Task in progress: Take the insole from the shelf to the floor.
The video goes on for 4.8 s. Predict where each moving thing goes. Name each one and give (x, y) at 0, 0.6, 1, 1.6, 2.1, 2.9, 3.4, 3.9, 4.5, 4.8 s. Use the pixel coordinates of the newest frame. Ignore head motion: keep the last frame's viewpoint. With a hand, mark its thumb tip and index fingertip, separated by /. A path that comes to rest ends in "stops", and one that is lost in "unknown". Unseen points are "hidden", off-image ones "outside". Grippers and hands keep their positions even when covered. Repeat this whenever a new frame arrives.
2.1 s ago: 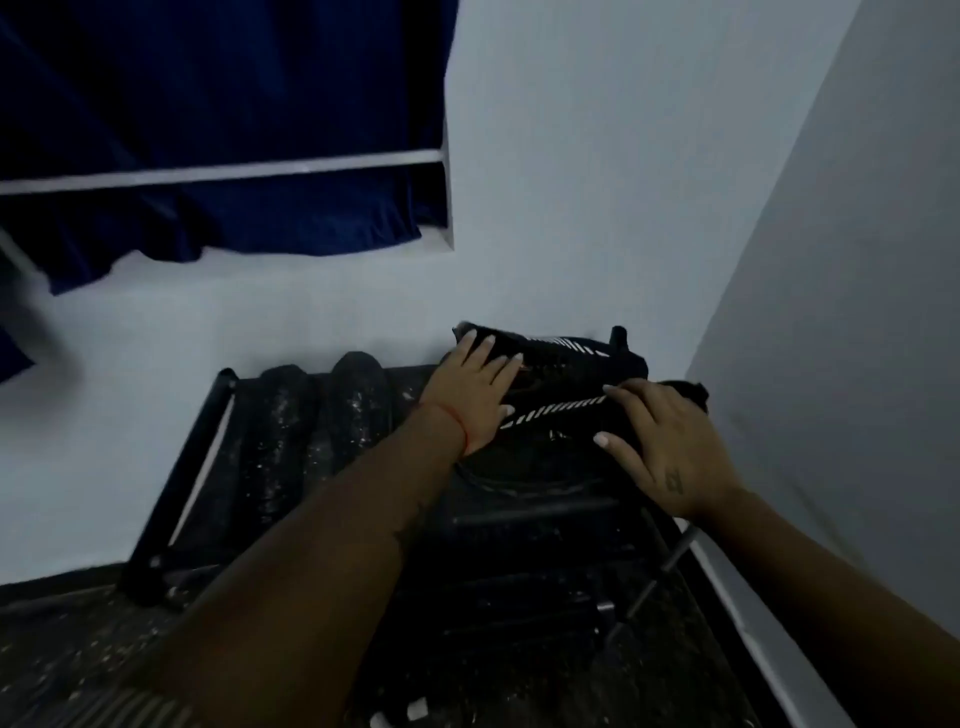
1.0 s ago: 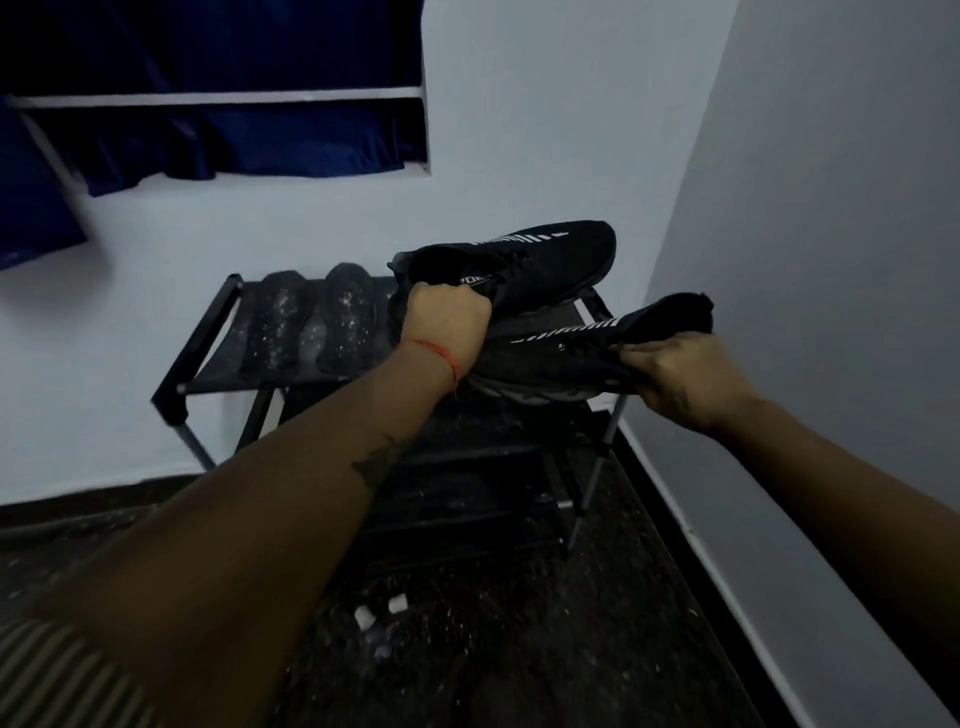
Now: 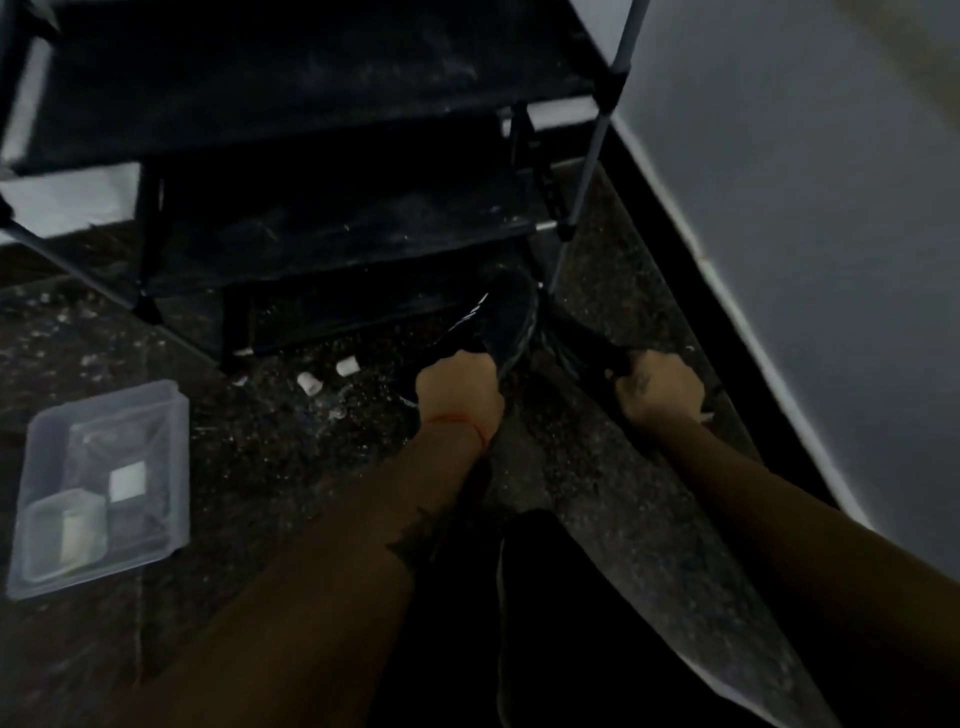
black sneaker with white stripes: (483, 330) (497, 365) (499, 362) (503, 373) stops
black sneaker with white stripes: (603, 368) (584, 375) (582, 366) stops
black insole: outside outside outside outside outside outside outside outside outside (40, 400)
black insole: outside outside outside outside outside outside outside outside (9, 192) (174, 344)
left hand: (485, 375)/(478, 378) (499, 400)/(501, 404) (514, 394)/(507, 384) (367, 70)/(241, 26) outside outside unknown
right hand: (614, 366)/(625, 365) (596, 404)/(603, 398) (551, 380)/(579, 382) (413, 78)/(514, 35) outside outside outside outside (87, 225)/(77, 211) (230, 356)/(222, 346)

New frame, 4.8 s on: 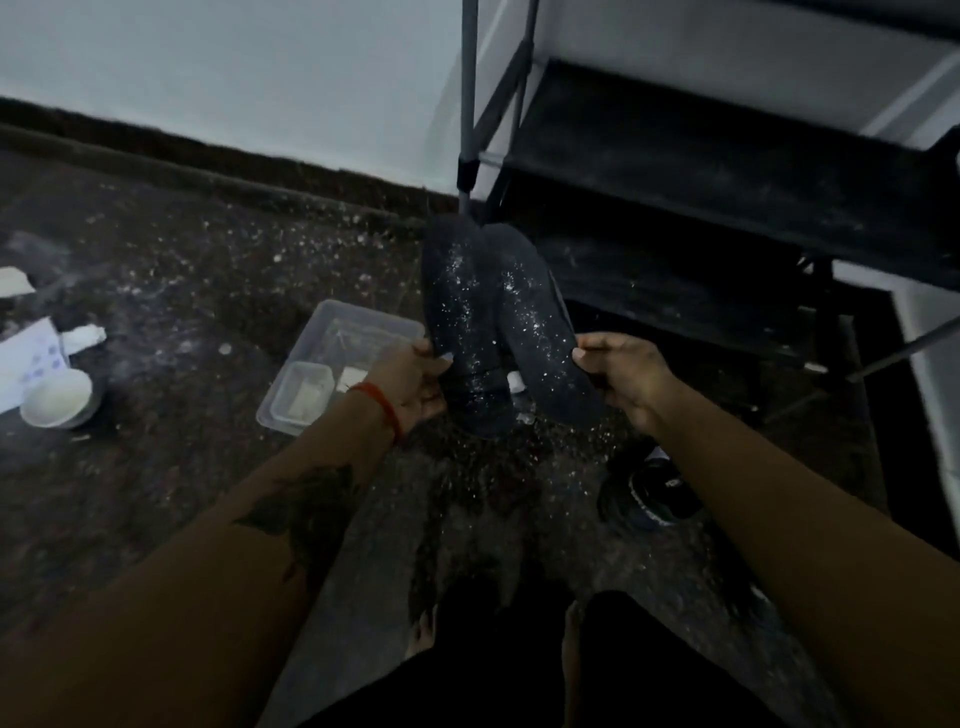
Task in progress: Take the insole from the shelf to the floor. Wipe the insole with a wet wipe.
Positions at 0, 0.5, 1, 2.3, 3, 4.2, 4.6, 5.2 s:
black insole: (465, 323) (450, 417) (449, 441) (430, 461) hidden (443, 457) (451, 446) (494, 330)
black insole: (537, 324) (503, 413) (496, 436) (478, 399) stops
small white wet wipe: (309, 399) (309, 399) (309, 399) (309, 399) hidden (446, 441) (456, 421) (512, 279)
left hand: (452, 364)/(456, 347) (437, 451)/(445, 433) (443, 476)/(451, 463) (315, 389)/(277, 373) (307, 410)/(267, 392) (429, 457)/(421, 448) (428, 443)/(434, 428) (446, 303)/(466, 297)
right hand: (571, 353)/(562, 341) (531, 428)/(522, 418) (520, 451)/(517, 443) (326, 372)/(335, 352) (304, 402)/(310, 390) (443, 439)/(448, 447) (455, 423)/(457, 428) (509, 288)/(515, 288)

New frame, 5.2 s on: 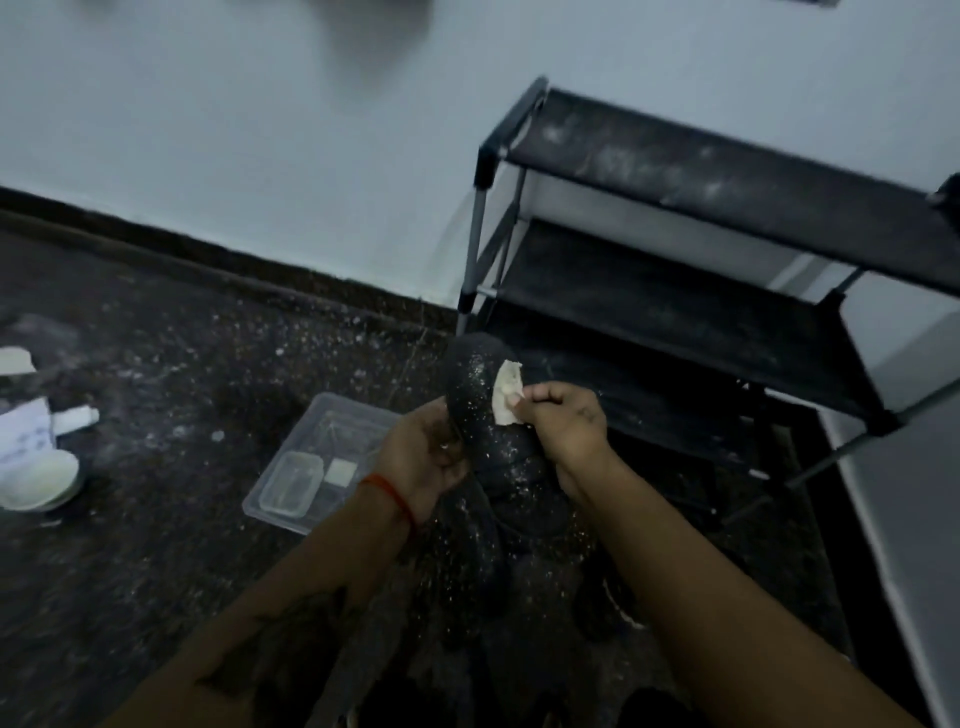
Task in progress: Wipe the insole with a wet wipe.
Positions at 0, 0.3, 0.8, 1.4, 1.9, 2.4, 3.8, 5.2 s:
black insole: (495, 435) (522, 492) (507, 497) (499, 498) (480, 491) (470, 488) stops
small white wet wipe: (507, 393) (540, 428) (520, 437) (477, 434) (451, 413) (438, 402) (496, 374) (448, 399)
left hand: (452, 409)/(470, 406) (437, 374)/(526, 391) (441, 390)/(509, 406) (450, 401)/(513, 416) (442, 404)/(497, 408) (429, 400)/(484, 409) (440, 396)/(491, 414) (435, 390)/(485, 401)
right hand: (503, 399)/(508, 401) (532, 436)/(536, 437) (517, 433)/(521, 440) (501, 447)/(475, 427) (468, 429)/(443, 403) (453, 411)/(440, 398) (515, 393)/(498, 370) (469, 404)/(449, 398)

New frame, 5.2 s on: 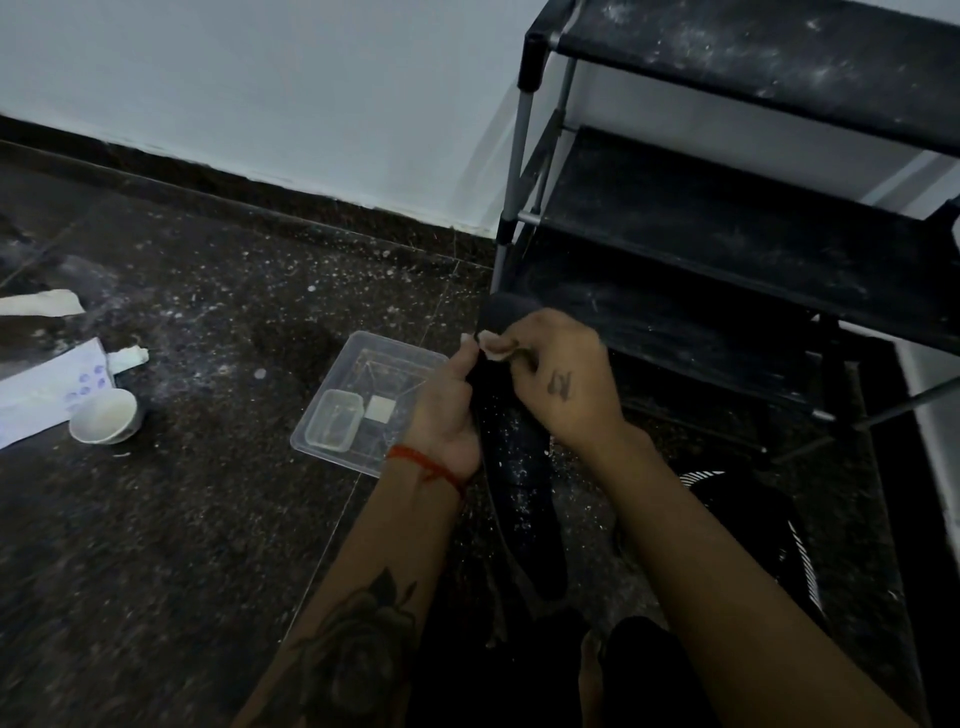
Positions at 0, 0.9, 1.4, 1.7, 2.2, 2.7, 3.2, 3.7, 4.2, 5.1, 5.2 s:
black insole: (518, 440) (509, 434) (505, 429) (505, 428) (502, 427) (484, 422) (503, 416) (520, 407) (505, 411) (492, 390) (485, 395)
small white wet wipe: (494, 345) (482, 339) (532, 322) (492, 356) (484, 356) (458, 373) (498, 352) (561, 344) (499, 370) (532, 340) (496, 349)
left hand: (477, 334)/(532, 346) (456, 331)/(523, 343) (454, 330)/(524, 349) (459, 331)/(526, 355) (463, 333)/(524, 348) (448, 328)/(502, 341) (461, 331)/(519, 343) (487, 332)/(534, 343) (468, 337)/(521, 348) (455, 327)/(506, 337) (449, 329)/(512, 338)
right hand: (514, 349)/(492, 343) (503, 344)/(485, 331) (555, 337)/(532, 314) (528, 368)/(491, 354) (514, 368)/(481, 349) (469, 371)/(441, 366) (519, 359)/(494, 337) (571, 362)/(554, 328) (508, 377)/(490, 357) (542, 347)/(529, 313) (504, 342)/(493, 327)

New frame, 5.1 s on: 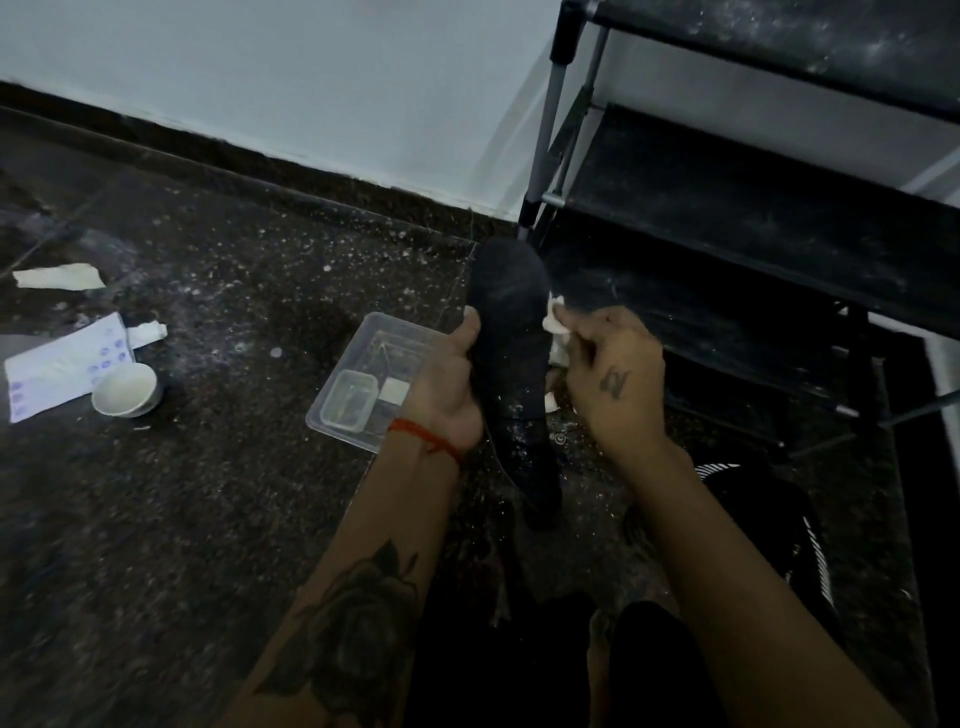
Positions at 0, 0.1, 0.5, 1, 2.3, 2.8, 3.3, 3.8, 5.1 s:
black insole: (513, 375) (507, 380) (519, 383) (509, 368) (488, 353) (485, 341) (484, 367) (490, 365) (486, 350)
small white wet wipe: (557, 326) (520, 334) (535, 345) (497, 374) (477, 382) (469, 362) (474, 343) (499, 322) (476, 384)
left hand: (478, 310)/(528, 322) (472, 312)/(537, 322) (494, 321)/(541, 333) (475, 322)/(527, 330) (452, 318)/(509, 331) (453, 323)/(514, 351) (460, 331)/(512, 347) (466, 328)/(522, 339) (447, 325)/(509, 340)
right hand: (566, 333)/(554, 298) (529, 327)/(518, 311) (554, 359)/(530, 333) (518, 377)/(487, 358) (498, 392)/(468, 367) (485, 371)/(460, 354) (486, 353)/(473, 341) (530, 334)/(502, 304) (505, 379)/(470, 375)

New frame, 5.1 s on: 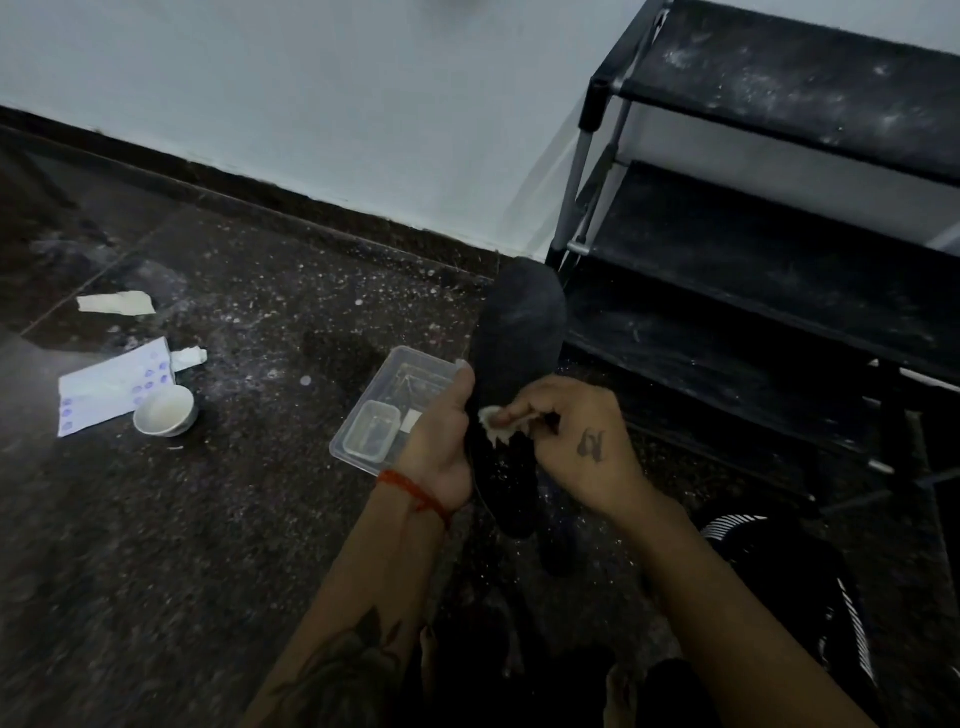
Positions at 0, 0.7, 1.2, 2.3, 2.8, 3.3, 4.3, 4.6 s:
small white wet wipe: (499, 423) (548, 385) (510, 420) (494, 444) (497, 422) (528, 404) (519, 389) (498, 447)
right hand: (528, 420)/(494, 414) (563, 397)/(537, 372) (545, 424)/(509, 417) (519, 443)/(490, 443) (528, 439)/(497, 431) (538, 413)/(519, 400) (537, 402)/(510, 384) (523, 444)/(493, 453)

